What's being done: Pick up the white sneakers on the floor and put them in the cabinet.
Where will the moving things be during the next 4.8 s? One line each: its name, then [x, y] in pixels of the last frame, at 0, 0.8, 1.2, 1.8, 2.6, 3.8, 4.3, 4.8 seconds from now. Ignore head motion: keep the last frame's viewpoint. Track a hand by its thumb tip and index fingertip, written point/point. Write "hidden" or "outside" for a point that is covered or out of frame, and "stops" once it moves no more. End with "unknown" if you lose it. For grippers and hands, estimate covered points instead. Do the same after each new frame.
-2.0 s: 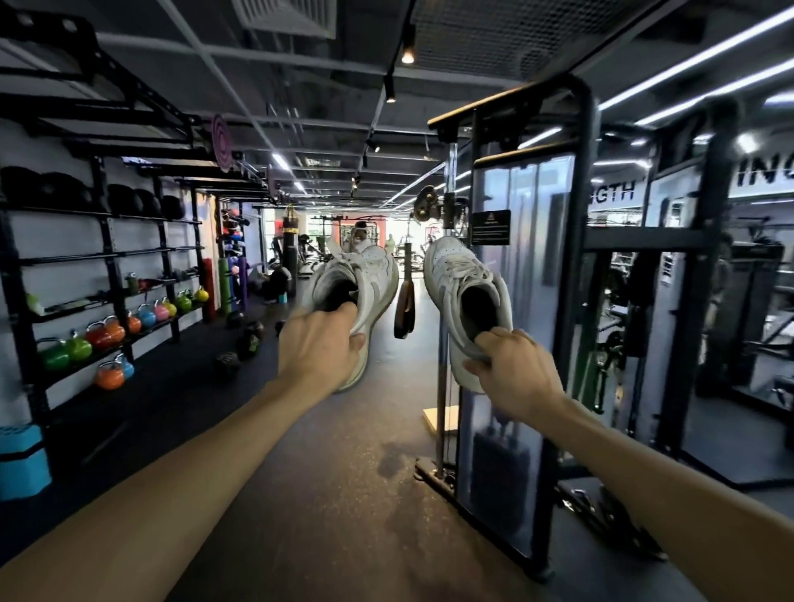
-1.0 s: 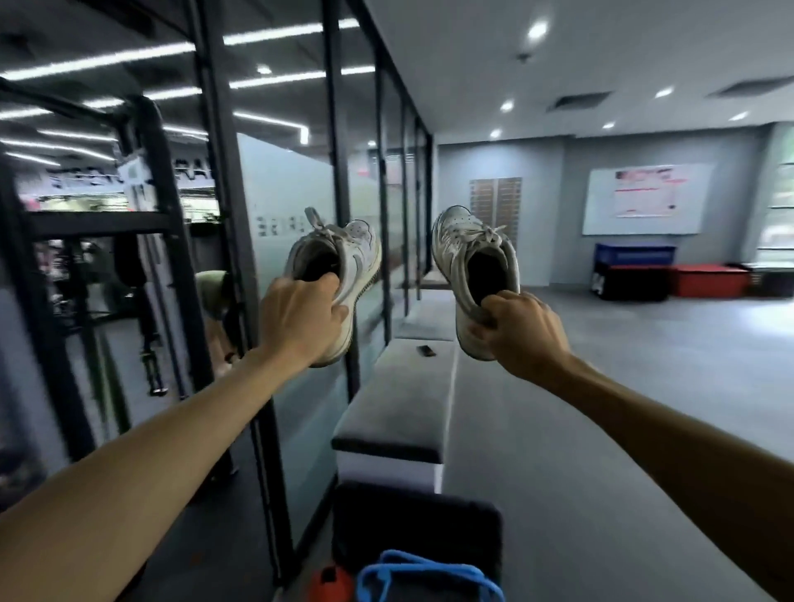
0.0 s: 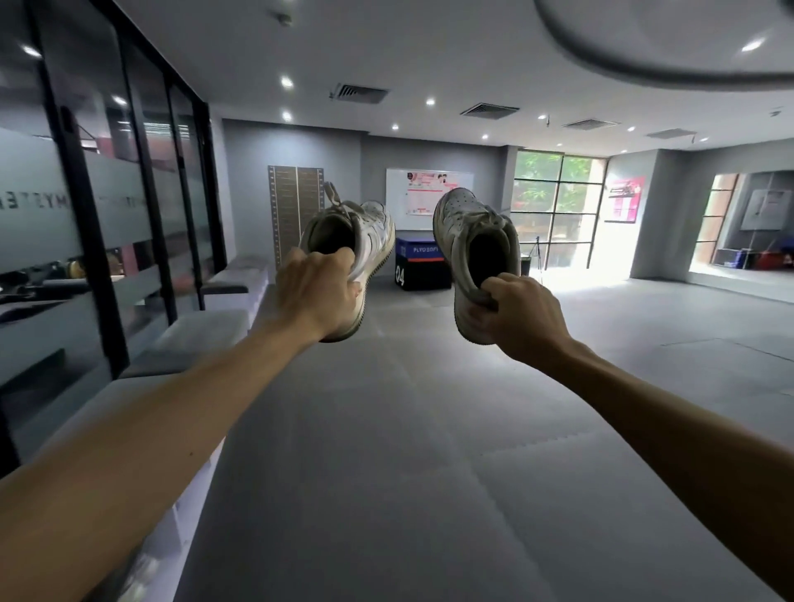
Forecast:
worn white sneaker: [350, 251] [401, 224] [380, 220] [346, 221] [292, 225] [288, 350] [297, 382] [275, 394]
worn white sneaker: [478, 257] [458, 228] [421, 225] [374, 224] [307, 224] [288, 340] [298, 368] [279, 382]
left hand: [357, 285]/[340, 281] [400, 242]/[395, 239] [379, 232]/[374, 231] [342, 231]/[339, 230] [289, 233]/[286, 232] [283, 360]/[284, 361] [293, 390]/[291, 392] [272, 407]/[271, 409]
right hand: [472, 302]/[496, 312] [456, 247]/[465, 250] [421, 238]/[428, 242] [375, 235]/[381, 237] [308, 239]/[313, 238] [283, 356]/[288, 352] [292, 384]/[295, 382] [276, 400]/[276, 400]

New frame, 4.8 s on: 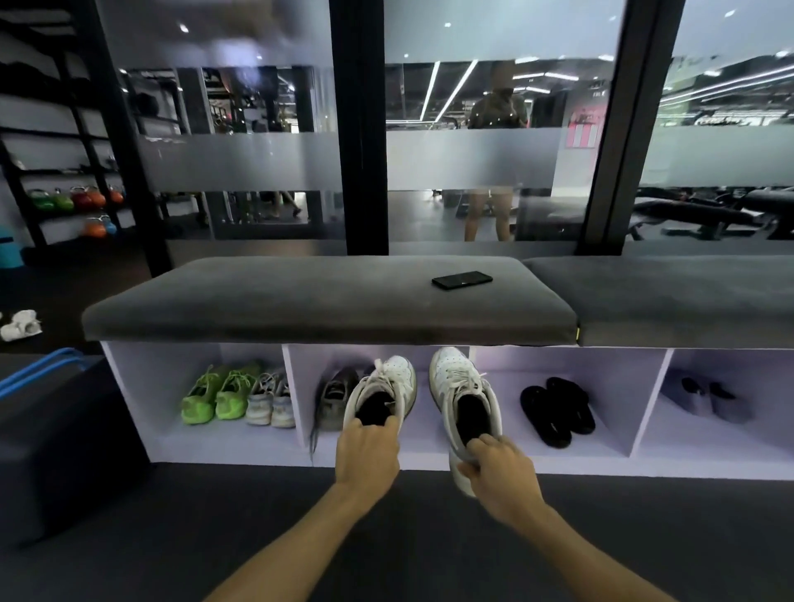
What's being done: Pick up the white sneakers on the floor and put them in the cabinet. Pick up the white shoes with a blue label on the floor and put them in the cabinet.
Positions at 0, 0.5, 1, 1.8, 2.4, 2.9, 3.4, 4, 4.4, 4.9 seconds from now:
worn white sneaker: [382, 400] [397, 402] [401, 400] [403, 404] [404, 387] [405, 395] stops
worn white sneaker: [465, 406] [447, 408] [441, 402] [436, 402] [433, 385] [435, 395] stops
left hand: [396, 437]/[393, 436] [410, 433]/[408, 430] [409, 451]/[412, 434] [408, 447]/[411, 434] [417, 400]/[413, 394] [417, 406]/[412, 391] [405, 383]/[401, 368] [401, 285]/[392, 259] [397, 160]/[377, 120] outside
right hand: [460, 455]/[470, 460] [441, 440]/[445, 442] [434, 428]/[436, 429] [429, 421]/[430, 421] [427, 404]/[430, 404] [412, 408]/[417, 391] [405, 386]/[404, 371] [414, 287]/[422, 269] [442, 177]/[457, 152] outside

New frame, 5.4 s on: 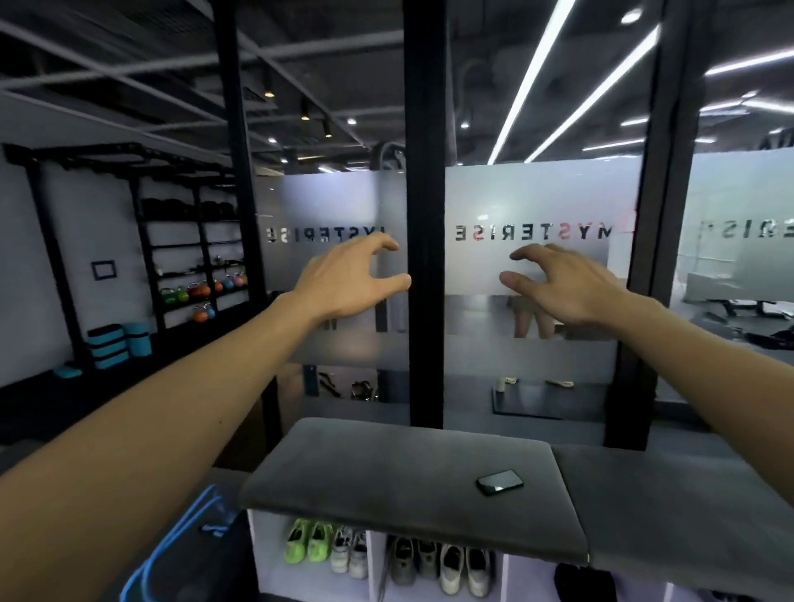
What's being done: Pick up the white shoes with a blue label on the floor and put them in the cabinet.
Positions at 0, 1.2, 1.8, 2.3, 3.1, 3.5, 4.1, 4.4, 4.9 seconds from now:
left hand: [411, 275]/[399, 242] outside outside outside [17, 256]/[17, 253] [54, 259]/[55, 256] [99, 271]/[101, 269] [113, 282]/[116, 282] [136, 328]/[139, 328]
right hand: [505, 271]/[513, 254] outside outside outside [57, 254]/[68, 255] [90, 258]/[99, 259] [127, 269]/[133, 271] [142, 280]/[148, 281] [154, 327]/[160, 328]

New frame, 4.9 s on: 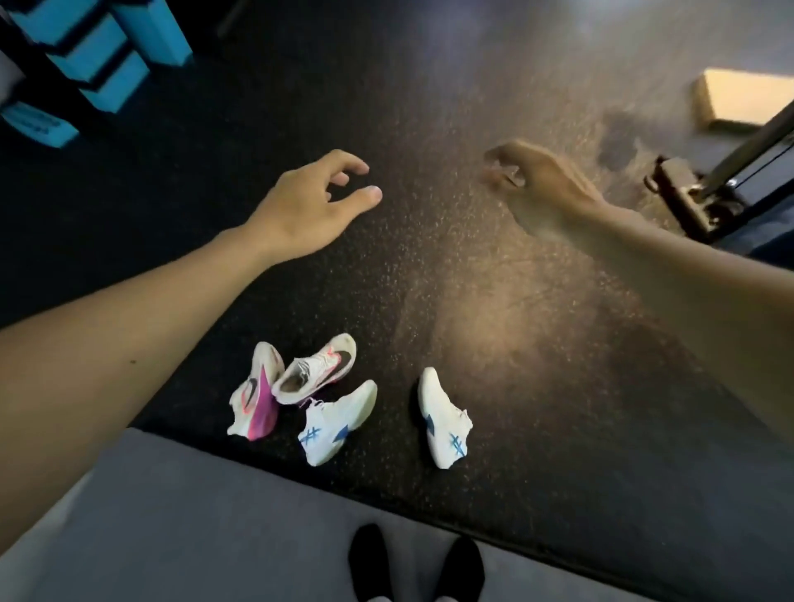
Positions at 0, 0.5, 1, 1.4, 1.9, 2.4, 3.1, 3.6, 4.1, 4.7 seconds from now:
white shoe with blue logo: [336, 422] [336, 422] [336, 422] [343, 425] [364, 439] [369, 398] outside hidden hidden hidden
white shoe with blue logo: [443, 420] [443, 420] [443, 420] [441, 418] [435, 421] [453, 402] outside hidden hidden hidden
left hand: [379, 198]/[371, 178] [376, 360]/[377, 356] [353, 400]/[356, 391] [355, 411]/[338, 402] [370, 434]/[349, 427] [372, 374]/[361, 380] outside unknown
right hand: [480, 172]/[489, 161] [454, 352]/[458, 343] [447, 408]/[455, 400] [447, 414]/[464, 432] [436, 426]/[444, 429] [458, 376]/[456, 379] outside unknown

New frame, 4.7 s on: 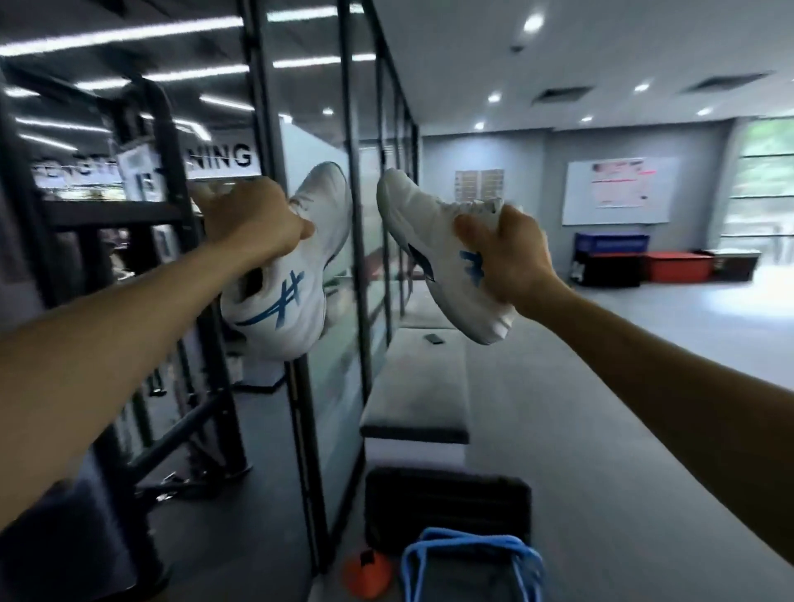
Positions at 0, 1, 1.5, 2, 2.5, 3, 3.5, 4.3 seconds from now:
white shoe with blue logo: [293, 264] [687, 233] [706, 222] [694, 215] [670, 214] [628, 210] [595, 214] [547, 217]
white shoe with blue logo: [444, 258] outside outside [771, 210] [731, 210] [676, 207] [628, 209] [556, 214]
left hand: [313, 223]/[276, 220] [715, 205]/[687, 209] [730, 199]/[711, 204] [712, 198]/[698, 200] [683, 200]/[672, 202] [637, 200]/[630, 200] [598, 206]/[594, 206] [541, 210]/[541, 211]
right hand: [463, 213]/[475, 226] outside outside [782, 195]/[788, 200] [737, 199]/[740, 201] [680, 198]/[680, 201] [627, 202]/[626, 205] [552, 208]/[553, 211]

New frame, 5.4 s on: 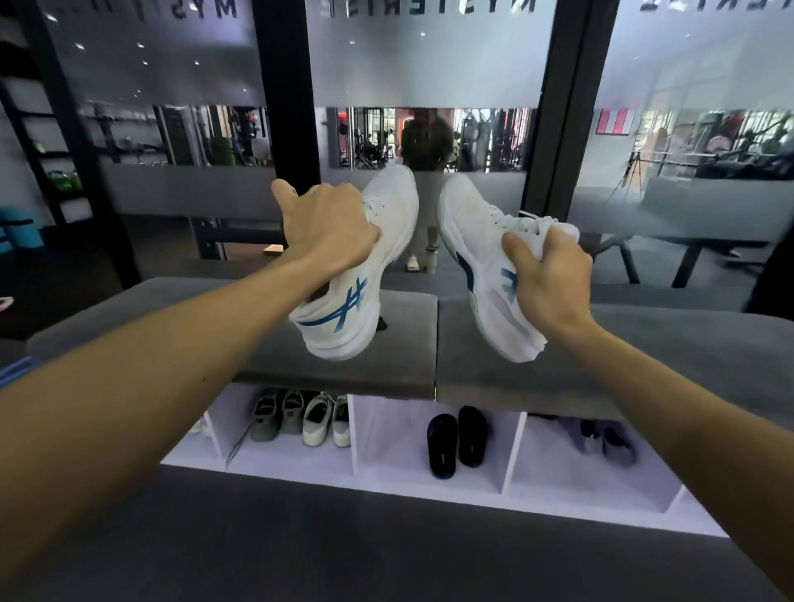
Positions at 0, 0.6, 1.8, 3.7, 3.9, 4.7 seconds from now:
white shoe with blue logo: [359, 264] [357, 448] [374, 479] hidden [379, 439] [380, 444]
white shoe with blue logo: [496, 267] [453, 449] [429, 481] hidden [406, 442] [404, 426]
left hand: [368, 221]/[350, 231] [361, 416]/[354, 425] [381, 461]/[374, 461] unknown
right hand: [514, 232]/[529, 259] [465, 430]/[471, 450] [432, 470]/[433, 485] unknown

